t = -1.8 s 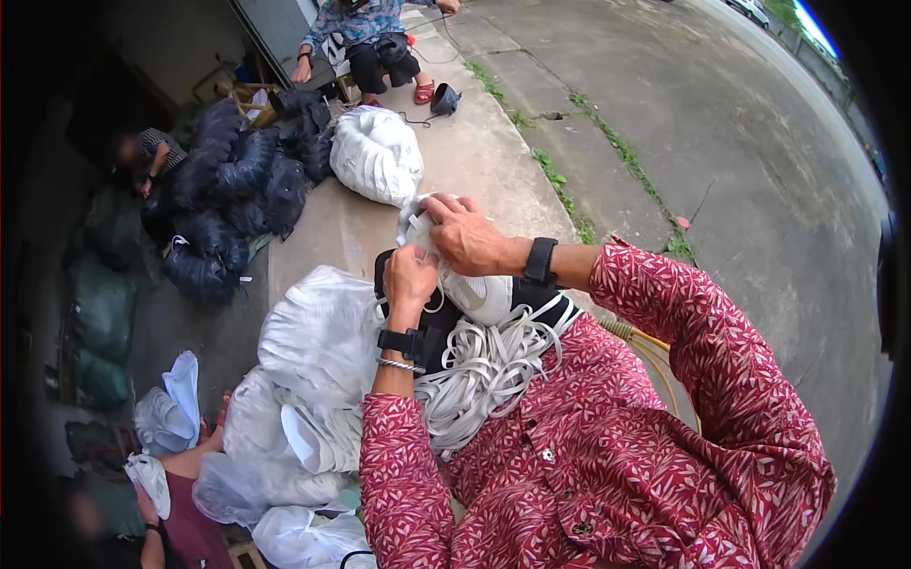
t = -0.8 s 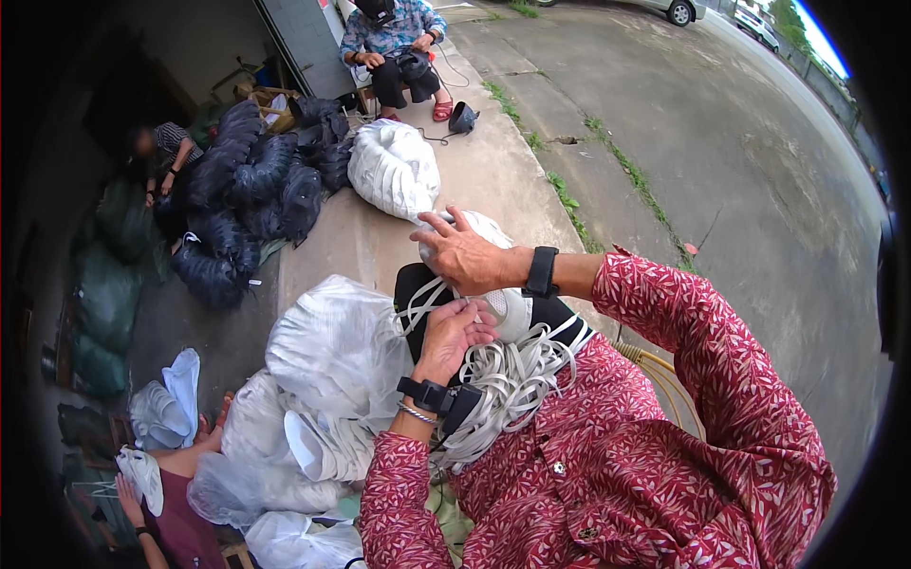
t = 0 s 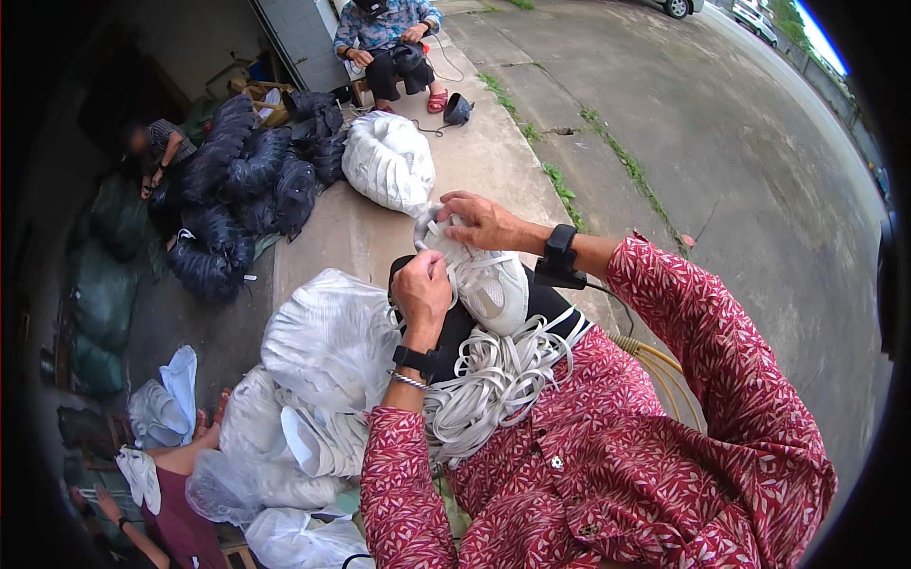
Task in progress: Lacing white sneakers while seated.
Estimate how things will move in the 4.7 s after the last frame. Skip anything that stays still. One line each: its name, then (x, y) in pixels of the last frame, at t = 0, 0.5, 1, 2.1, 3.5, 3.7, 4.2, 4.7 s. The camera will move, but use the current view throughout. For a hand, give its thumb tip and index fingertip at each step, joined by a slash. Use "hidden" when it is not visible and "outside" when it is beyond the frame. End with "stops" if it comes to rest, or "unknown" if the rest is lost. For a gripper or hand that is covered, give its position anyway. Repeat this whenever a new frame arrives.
white shoelace: (454, 275) (455, 284) (458, 282) (457, 283) (473, 253) (474, 252) (476, 260) (473, 265)
left hand: (438, 258)/(438, 259) (434, 267)/(434, 264) (440, 271)/(437, 264) (447, 263)/(444, 262) (350, 347)/(345, 344) (335, 356)/(330, 353) (454, 271)/(450, 266) (467, 266)/(461, 259)
right hand: (451, 234)/(444, 221) (455, 236)/(445, 224) (457, 237)/(451, 224) (467, 253)/(467, 241) (663, 82)/(659, 82) (723, 86)/(720, 85) (510, 245)/(500, 242) (488, 249)/(483, 241)

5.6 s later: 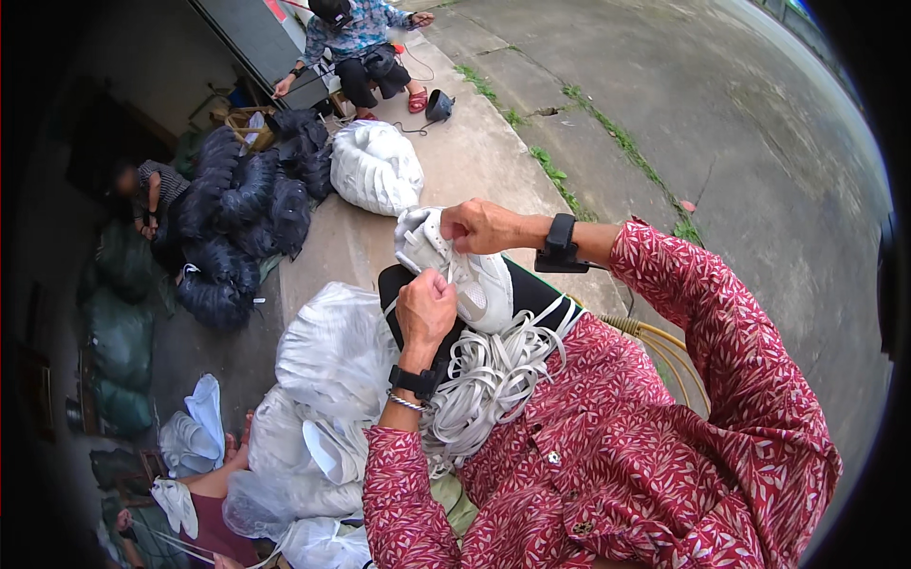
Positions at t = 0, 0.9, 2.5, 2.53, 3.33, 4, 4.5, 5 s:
white shoelace: (447, 265) (440, 270) (437, 270) (437, 269) (444, 268) (427, 269) (420, 276) (438, 268)
left hand: (451, 285)/(441, 292) (425, 283)/(420, 277) (425, 281)/(421, 271) (424, 280)/(418, 269) (433, 277)/(433, 266) (415, 280)/(412, 273) (387, 307)/(392, 318) (370, 283)/(385, 278)
right hand: (460, 240)/(453, 233) (464, 257)/(462, 251) (447, 253)/(446, 245) (450, 251)/(450, 243) (460, 261)/(454, 257) (457, 250)/(456, 243) (459, 253)/(454, 243) (518, 156)/(509, 154)

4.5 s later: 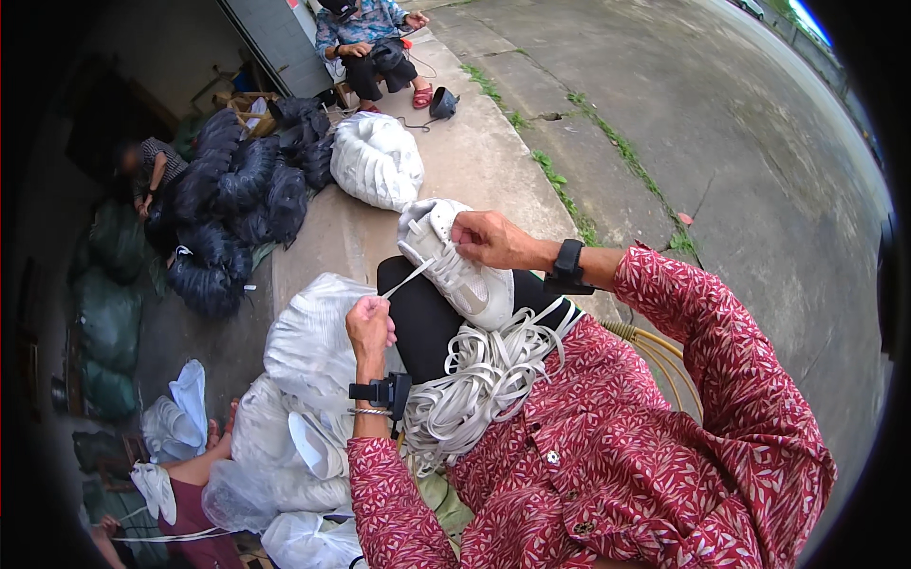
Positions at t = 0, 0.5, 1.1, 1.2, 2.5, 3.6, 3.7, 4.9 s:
white shoelace: (424, 269) (443, 261) (422, 272) (423, 272) (428, 282) (424, 288) (424, 287) (453, 255)
left hand: (388, 299)/(392, 310) (373, 273)/(388, 269) (283, 396)/(284, 399) (283, 402)/(283, 404) (421, 275)/(422, 277) (414, 273)/(408, 259) (415, 273)/(408, 259) (443, 244)/(442, 243)
right hand: (465, 248)/(461, 238) (530, 155)/(521, 153) (461, 234)/(462, 237) (461, 234)/(462, 237) (440, 252)/(430, 252) (434, 261)/(430, 261) (434, 260)/(430, 259) (467, 241)/(446, 226)

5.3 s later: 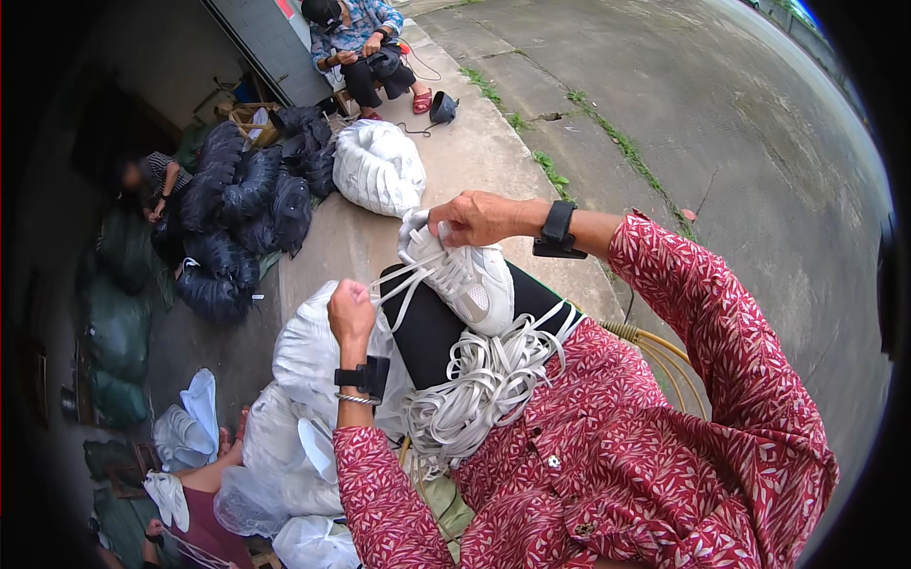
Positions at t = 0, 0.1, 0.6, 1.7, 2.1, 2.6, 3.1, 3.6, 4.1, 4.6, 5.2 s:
white shoelace: (414, 276) (409, 280) (423, 258) (432, 257) (432, 266) (453, 258) (436, 241) (437, 253) (433, 258) (428, 266) (446, 259)
left hand: (363, 290)/(363, 291) (359, 300)/(359, 303) (354, 285)/(358, 283) (281, 369)/(291, 367) (352, 300)/(348, 297) (448, 263)/(440, 253) (439, 264)/(438, 266) (433, 267)/(431, 265) (310, 338)/(312, 330) (315, 364)/(318, 361) (417, 272)/(422, 278)
right hand: (449, 241)/(441, 231) (434, 242)/(427, 234) (432, 158)/(429, 179) (553, 50)/(541, 57) (566, 94)/(557, 98) (471, 252)/(470, 242) (449, 209)/(447, 203) (453, 252)/(446, 242) (461, 240)/(454, 232) (462, 221)/(464, 224) (656, 127)/(649, 130)

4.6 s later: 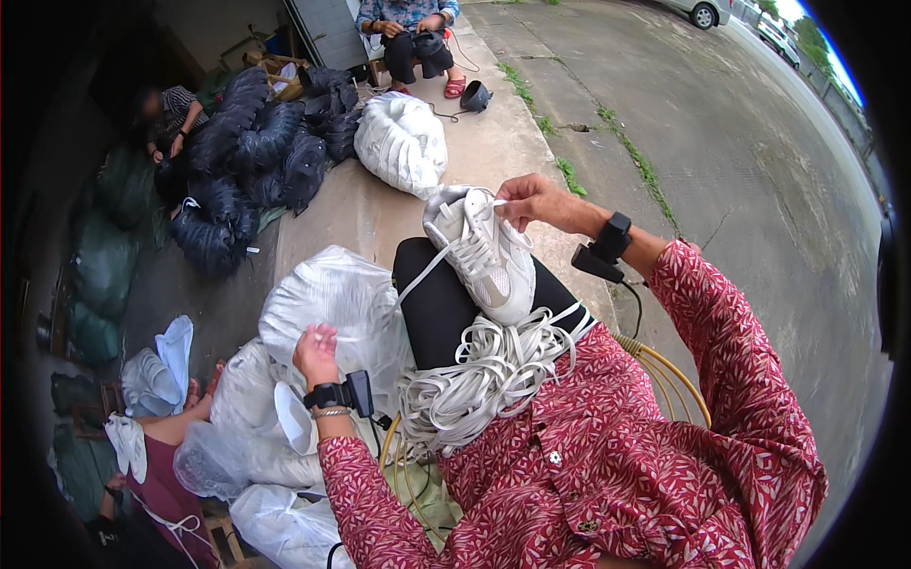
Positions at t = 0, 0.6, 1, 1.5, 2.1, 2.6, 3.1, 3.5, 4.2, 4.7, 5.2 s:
white shoelace: (451, 246) (470, 243) (475, 243) (485, 243) (481, 248) (481, 244) (458, 269) (486, 252) (506, 247) (478, 235) (403, 265)
left hand: (311, 327)/(314, 324) (440, 250)/(444, 257) (437, 253)/(440, 260) (435, 242)/(431, 249) (436, 242)/(430, 250) (432, 248)/(428, 229) (431, 249)/(426, 236) (438, 247)/(437, 225) (497, 249)/(491, 250) (470, 227)/(473, 223) (355, 272)/(357, 277)
right hand: (500, 208)/(500, 211) (691, 160)/(684, 161) (817, 125)/(812, 125) (577, 202)/(571, 215) (484, 219)/(489, 230) (474, 198)/(479, 198) (450, 241)/(448, 238) (465, 216)/(470, 212) (482, 221)/(460, 214) (492, 226)/(482, 215) (416, 263)/(413, 256)

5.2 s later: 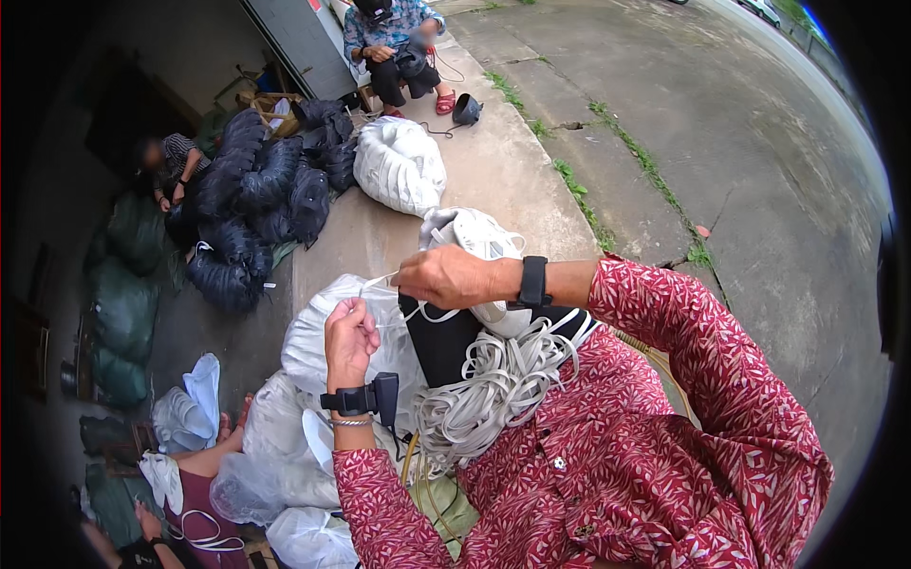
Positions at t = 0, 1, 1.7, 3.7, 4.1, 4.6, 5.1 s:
white shoelace: (403, 292) (446, 255) (467, 250) (478, 247) (482, 256) (468, 261) (465, 255)
left hand: (360, 302)/(362, 306) (326, 344)/(331, 338) (428, 267)/(431, 270) (430, 252)/(432, 249) (448, 246)/(449, 232) stops
right hand: (412, 289)/(409, 283) (508, 137)/(495, 150) (500, 158)/(498, 171) (528, 150)/(523, 157) (488, 226)/(489, 236) (476, 243)/(487, 242) (476, 232)/(460, 222)

